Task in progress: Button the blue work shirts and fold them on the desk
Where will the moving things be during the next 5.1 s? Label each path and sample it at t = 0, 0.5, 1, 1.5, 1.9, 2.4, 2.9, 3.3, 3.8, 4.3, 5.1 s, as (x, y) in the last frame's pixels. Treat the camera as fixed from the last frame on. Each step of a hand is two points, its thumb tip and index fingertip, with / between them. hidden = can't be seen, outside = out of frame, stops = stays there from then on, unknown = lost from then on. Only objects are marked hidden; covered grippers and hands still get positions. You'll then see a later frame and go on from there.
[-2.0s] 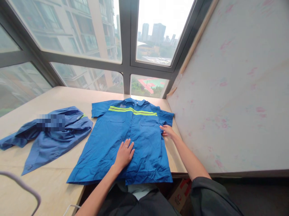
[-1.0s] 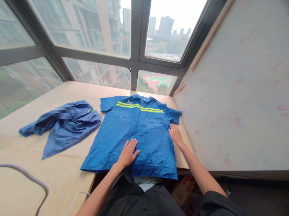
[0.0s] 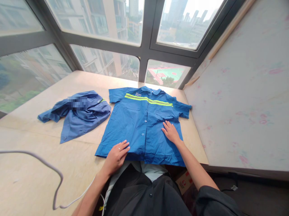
left hand: (126, 152)/(132, 149) (137, 157)/(138, 155) (138, 156)/(137, 162) (139, 156)/(136, 161) (143, 153)/(141, 156) (147, 155)/(145, 156) (148, 155)/(146, 157) (149, 155)/(146, 162) (149, 153)/(146, 162) (149, 152)/(146, 160) (147, 149)/(147, 153)
right hand: (163, 128)/(163, 123) (149, 168)/(144, 149) (152, 156)/(149, 157) (149, 160)/(143, 151) (156, 150)/(155, 155) (162, 144)/(161, 143) (151, 152)/(149, 151) (150, 151)/(149, 152) (151, 150)/(149, 153) (151, 148)/(149, 150) (150, 147)/(148, 142)

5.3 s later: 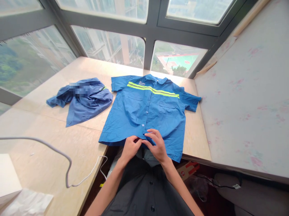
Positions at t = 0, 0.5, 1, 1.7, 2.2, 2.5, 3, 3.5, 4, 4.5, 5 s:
left hand: (143, 138)/(144, 142) (144, 137)/(145, 140) (145, 137)/(145, 137) (144, 138)/(145, 139) (145, 137)/(144, 139) (145, 137)/(145, 138) (145, 137)/(145, 137) (131, 144)/(131, 143) (111, 142)/(109, 144) (113, 146)/(110, 157) (143, 138)/(142, 140)
right hand: (144, 141)/(144, 135) (150, 133)/(146, 135) (149, 134)/(146, 135) (150, 133)/(148, 135) (148, 135)/(147, 136) (148, 135)/(145, 136) (147, 136)/(146, 137) (149, 142)/(146, 141) (161, 139)/(161, 130) (159, 135)/(159, 128) (146, 130)/(148, 123)

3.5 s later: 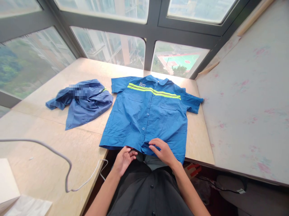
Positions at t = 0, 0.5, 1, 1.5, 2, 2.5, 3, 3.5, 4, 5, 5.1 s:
left hand: (131, 148)/(132, 147) (111, 145)/(109, 148) (113, 150)/(111, 161) (144, 141)/(143, 143) (142, 149)/(144, 146) (144, 136)/(144, 132) (143, 132)/(145, 130) (143, 132)/(145, 130) (143, 132)/(145, 129) (145, 130)/(148, 131) (147, 129)/(148, 130)
right hand: (151, 146)/(148, 145) (162, 142)/(162, 133) (161, 138)/(160, 131) (147, 132)/(149, 125) (149, 132)/(150, 126) (153, 132)/(151, 127) (155, 132)/(154, 128) (156, 133)/(154, 128) (156, 133)/(154, 128) (152, 132)/(149, 133) (152, 131)/(150, 131)

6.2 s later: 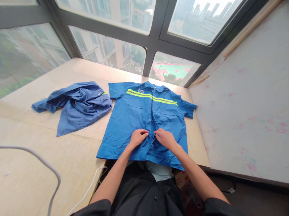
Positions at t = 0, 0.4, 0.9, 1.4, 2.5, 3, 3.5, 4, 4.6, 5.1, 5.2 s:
right hand: (156, 134)/(153, 134) (157, 136)/(153, 137) (153, 135)/(150, 135) (152, 134)/(148, 133) (150, 134)/(147, 134) (150, 135)/(148, 130) (151, 134)/(150, 131) (150, 136)/(148, 136) stops

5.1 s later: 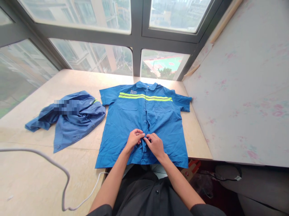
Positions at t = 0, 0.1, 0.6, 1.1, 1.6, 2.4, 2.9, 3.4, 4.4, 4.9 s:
left hand: (145, 134)/(142, 133) (145, 133)/(142, 133) (144, 135)/(145, 136) (141, 151)/(141, 140) (130, 147)/(125, 137) (119, 150)/(110, 142) (128, 137)/(124, 131) (144, 124)/(147, 121) (145, 124)/(147, 123) (146, 122)/(147, 123)
right hand: (145, 138)/(145, 137) (146, 137)/(145, 137) (146, 137)/(145, 136) (160, 137)/(161, 129) (163, 138)/(163, 130) (165, 139)/(166, 131) (166, 137)/(165, 130) (148, 123)/(144, 115) (150, 122)/(149, 124) (147, 122)/(147, 123)

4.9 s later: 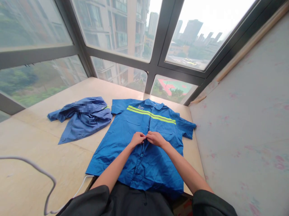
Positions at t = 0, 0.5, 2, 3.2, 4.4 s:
left hand: (145, 138)/(146, 139) (147, 137)/(146, 138) (144, 141)/(146, 137) (143, 138)/(144, 137) (143, 153)/(139, 139)
right hand: (147, 138)/(147, 139) (148, 138)/(145, 138) (148, 138)/(146, 139) (145, 139)/(146, 140) (158, 140)/(161, 132)

